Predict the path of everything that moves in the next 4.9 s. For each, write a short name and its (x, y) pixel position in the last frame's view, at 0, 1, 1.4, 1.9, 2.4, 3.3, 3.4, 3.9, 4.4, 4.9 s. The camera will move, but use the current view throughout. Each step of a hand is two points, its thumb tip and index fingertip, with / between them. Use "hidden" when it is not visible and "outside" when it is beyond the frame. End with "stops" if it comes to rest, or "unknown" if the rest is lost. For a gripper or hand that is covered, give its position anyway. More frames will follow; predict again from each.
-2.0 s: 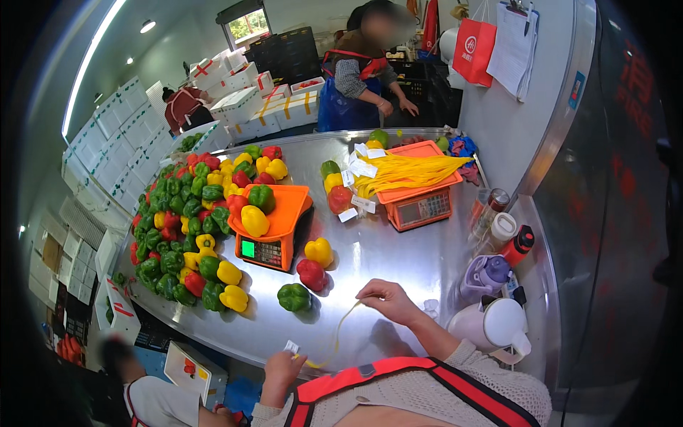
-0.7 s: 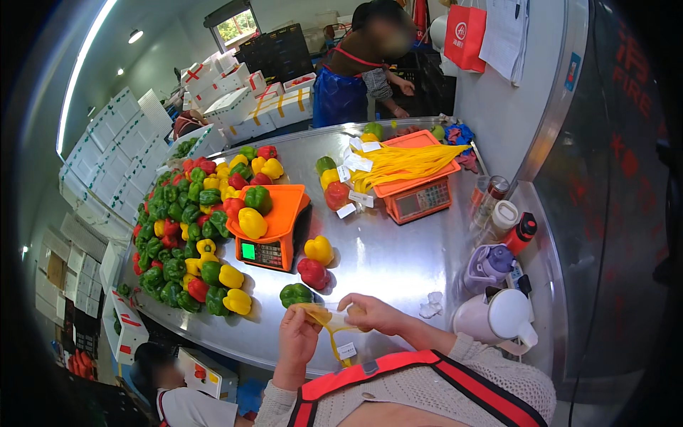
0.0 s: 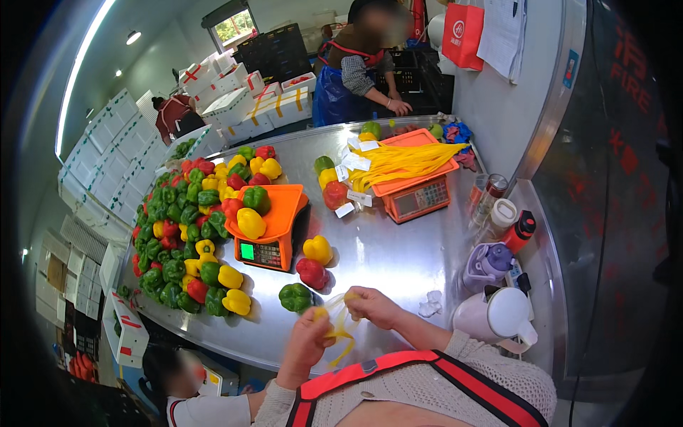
yellow mesh bag with white label: (338, 323) (330, 320) (340, 317) (349, 327) (335, 326) (312, 273) (311, 261) (311, 229) (316, 233) (322, 241)
red bell pepper: (312, 273) (312, 273) (312, 273) (312, 273) (312, 273) (313, 273) (312, 263) (312, 228) (318, 233) (325, 238)
left hand: (325, 318)/(328, 314) (312, 313)/(313, 307) (323, 319)/(326, 314) (342, 336)/(347, 333) (315, 319)/(318, 317) (298, 261)/(305, 262) (293, 249)/(301, 250) (293, 217)/(301, 219) (298, 223)/(305, 224) (305, 227)/(310, 227)
right hand: (346, 300)/(343, 303) (341, 315)/(341, 316) (356, 297)/(347, 299) (354, 300)/(348, 300) (340, 307)/(342, 311) (320, 260)/(318, 260) (318, 249)/(319, 250) (320, 213)/(327, 216) (327, 218)/(333, 221) (337, 228)/(339, 231)

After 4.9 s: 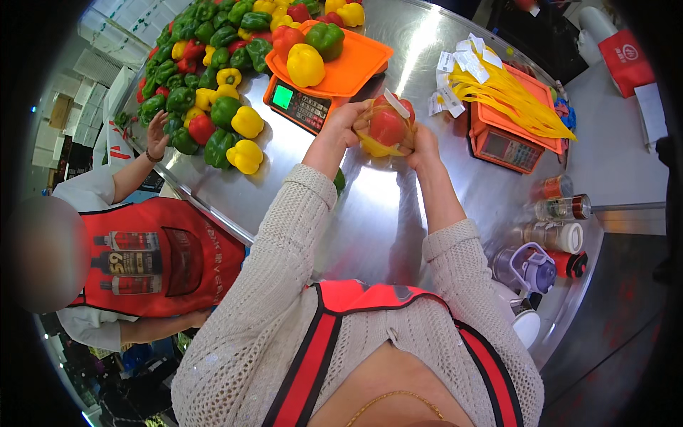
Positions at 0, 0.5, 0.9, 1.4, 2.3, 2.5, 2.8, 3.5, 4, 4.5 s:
yellow mesh bag with white label: (385, 126) (390, 126) (386, 132) (389, 134) (389, 130) (391, 130) (375, 130) (386, 134) (343, 132) (346, 146)
red bell pepper: (388, 123) (393, 120) (389, 130) (394, 130) (393, 123) (394, 124) (380, 124) (389, 127) (346, 125) (355, 136)
yellow bell pepper: (379, 144) (382, 148) (374, 148) (376, 152) (376, 149) (378, 149) (366, 149) (376, 154) (337, 168) (331, 173)
left hand: (373, 100)/(380, 103) (373, 110)/(375, 116) (365, 115)/(365, 116) (369, 125)/(372, 126) (365, 114)/(367, 118) (367, 116)/(368, 122) (355, 122)/(348, 124) (367, 120)/(367, 131) (332, 121)/(336, 134) (326, 134)/(326, 145)
right hand: (409, 121)/(411, 126) (409, 124)/(405, 128) (409, 125)/(406, 125) (408, 129)/(409, 129) (412, 128)/(409, 124) (410, 128)/(409, 125) (398, 126)/(393, 129) (403, 132)/(396, 134) (375, 133)/(371, 142) (359, 146)/(345, 141)

